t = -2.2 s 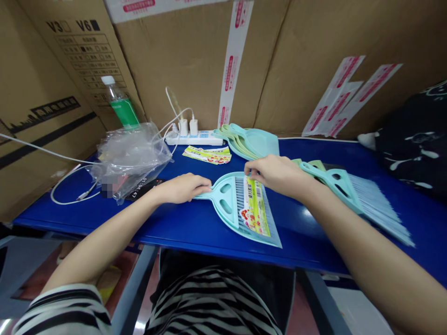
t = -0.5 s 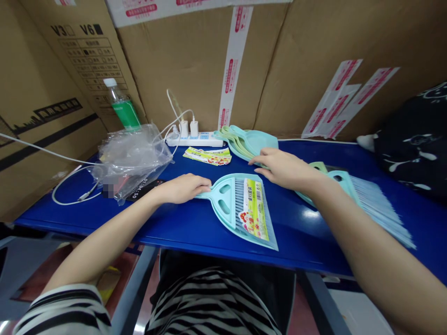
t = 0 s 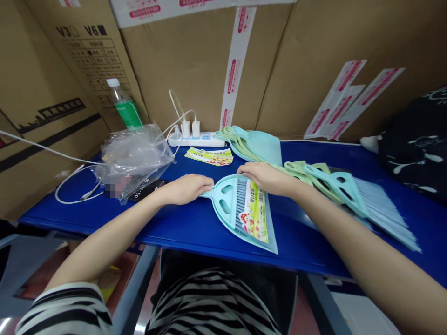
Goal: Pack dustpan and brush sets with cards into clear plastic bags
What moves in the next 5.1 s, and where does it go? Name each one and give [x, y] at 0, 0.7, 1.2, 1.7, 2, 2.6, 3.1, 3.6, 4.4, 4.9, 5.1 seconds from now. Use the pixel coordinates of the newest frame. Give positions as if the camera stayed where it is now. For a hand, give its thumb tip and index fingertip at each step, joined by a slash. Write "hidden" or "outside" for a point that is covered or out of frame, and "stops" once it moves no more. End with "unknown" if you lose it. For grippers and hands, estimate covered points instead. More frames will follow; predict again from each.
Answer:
light blue dustpan and brush set: [240, 207] [243, 203] [250, 198] [249, 193] [249, 195] [247, 199] [248, 202] [245, 205] [241, 205] stops
yellow printed product card: [254, 211] [258, 207] [268, 202] [266, 199] [265, 200] [264, 204] [265, 208] [263, 211] [257, 210] stops
clear plastic bag: hidden hidden [144, 158] [160, 171] [174, 180] [180, 186] [188, 187] [196, 190] [200, 195] stops
left hand: [212, 188]/[203, 196] [169, 158]/[174, 154] [185, 172]/[190, 176] [201, 199]/[208, 203] [220, 217]/[213, 218] [193, 185]/[196, 179] [201, 180]/[204, 178] [205, 182]/[210, 181] [207, 181]/[211, 181] [179, 169]/[185, 163] [181, 172]/[191, 165]
right hand: [243, 173]/[237, 181] [257, 178]/[245, 179] [259, 172]/[248, 174] [263, 169]/[252, 171] [265, 171]/[253, 174] [262, 173]/[254, 176] [262, 177]/[252, 178] [255, 176]/[249, 180] [251, 176]/[247, 180] stops

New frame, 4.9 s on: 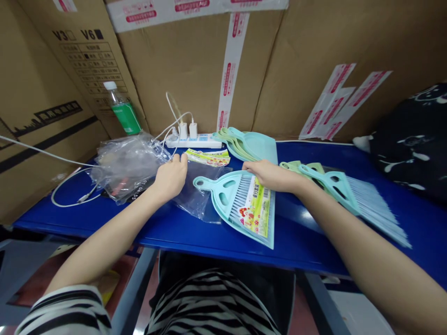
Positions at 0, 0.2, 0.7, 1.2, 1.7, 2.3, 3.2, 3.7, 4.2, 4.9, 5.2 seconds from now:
light blue dustpan and brush set: [240, 203] [238, 203] [236, 202] [235, 202] [233, 201] [231, 202] [227, 201] [221, 196] [216, 192] stops
yellow printed product card: [256, 207] [254, 207] [252, 206] [251, 207] [249, 206] [247, 208] [243, 206] [236, 203] [231, 198] [231, 195] [227, 192]
left hand: [176, 170]/[183, 164] [179, 174]/[188, 166] [179, 172]/[190, 166] [180, 172]/[184, 163] [179, 171]/[189, 165] [187, 173]/[191, 164] [187, 175]/[188, 166] [180, 173]/[189, 168] [173, 171]/[181, 165] stops
right hand: [250, 175]/[246, 179] [249, 174]/[245, 178] [247, 172]/[246, 174] [244, 171]/[246, 174] [244, 170]/[245, 173] [242, 171]/[243, 175] [239, 170]/[244, 172] [236, 171]/[237, 169] [238, 185]/[230, 169] [238, 188]/[229, 171] [235, 179]/[227, 165]

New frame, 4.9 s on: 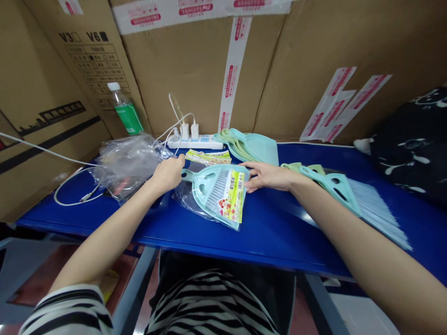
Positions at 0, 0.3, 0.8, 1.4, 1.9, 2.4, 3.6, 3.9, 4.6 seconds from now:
yellow printed product card: [233, 195] [228, 192] [228, 193] [227, 193] [224, 190] [222, 189] [224, 192] [221, 196] [219, 198]
clear plastic bag: [207, 193] [208, 192] [209, 192] [211, 192] [213, 191] [218, 192] [222, 195] [221, 201] [219, 200]
left hand: [174, 170]/[179, 165] [174, 170]/[180, 165] [174, 171]/[180, 166] [174, 171]/[179, 166] [170, 170]/[178, 165] [168, 168]/[176, 163] [185, 165]/[183, 162] [191, 167]/[187, 166] [191, 169]/[192, 167]
right hand: [239, 188]/[230, 172] [236, 180]/[229, 165] [236, 173]/[228, 167] [241, 191]/[227, 170] [240, 188]/[231, 164] [249, 190]/[235, 164] [243, 180]/[238, 174] [245, 176]/[250, 184] [250, 192]/[234, 174]

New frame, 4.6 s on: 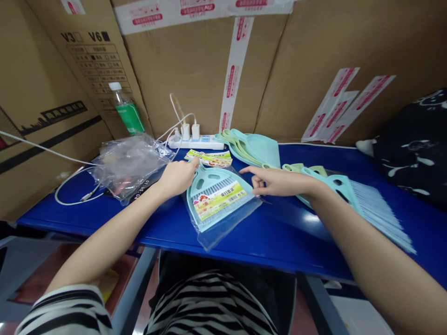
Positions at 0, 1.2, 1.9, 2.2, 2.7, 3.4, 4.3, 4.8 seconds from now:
light blue dustpan and brush set: [216, 192] [219, 197] [219, 197] [221, 196] [225, 192] [226, 184] stops
yellow printed product card: [219, 199] [221, 205] [221, 205] [226, 205] [229, 202] [228, 194] stops
clear plastic bag: [219, 201] [222, 206] [222, 205] [223, 205] [227, 201] [227, 191] [226, 189] [227, 187]
left hand: [191, 169]/[192, 167] [192, 173]/[197, 174] [197, 173]/[195, 174] [219, 221]/[208, 208] [209, 221]/[206, 215] [208, 206]/[207, 206] [206, 204]/[206, 206] [200, 211]/[206, 209]
right hand: [250, 193]/[235, 174] [245, 203]/[232, 172] [244, 208]/[235, 175] [246, 206]/[237, 175] [245, 209]/[240, 175] [248, 198]/[236, 173] [237, 205]/[223, 181] [238, 205]/[221, 186]

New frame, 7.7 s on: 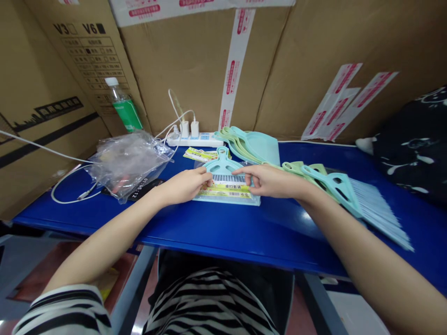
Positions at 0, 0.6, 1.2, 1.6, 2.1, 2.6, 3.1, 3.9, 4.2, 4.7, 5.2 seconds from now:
left hand: [199, 184]/[207, 188] [202, 185]/[218, 192] [190, 183]/[199, 191] [194, 182]/[191, 191] [207, 189]/[217, 193] [201, 189]/[212, 194] [187, 183]/[203, 191] [204, 187]/[206, 193] [207, 194]/[213, 202] [208, 194]/[216, 201] [194, 189]/[199, 200]
right hand: [252, 189]/[228, 178] [254, 191]/[229, 176] [255, 192]/[228, 177] [255, 191]/[228, 178] [245, 189]/[219, 189] [253, 189]/[231, 194] [268, 188]/[249, 196] [252, 185]/[249, 196] [242, 187]/[226, 194] unknown

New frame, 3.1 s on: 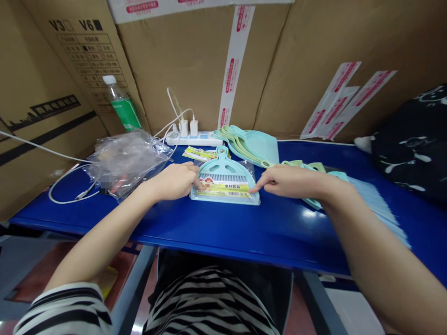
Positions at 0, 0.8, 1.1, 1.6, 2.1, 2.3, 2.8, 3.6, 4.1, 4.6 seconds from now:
left hand: [187, 183]/[202, 190] [204, 187]/[205, 192] [207, 193]/[212, 201] [208, 193]/[216, 200] [194, 189]/[199, 199] [185, 187]/[197, 198] [185, 187]/[194, 195] [197, 184]/[199, 189] [207, 195]/[217, 197] [198, 188]/[204, 196]
right hand: [268, 187]/[249, 195] [251, 184]/[248, 195] [241, 187]/[225, 193] unknown

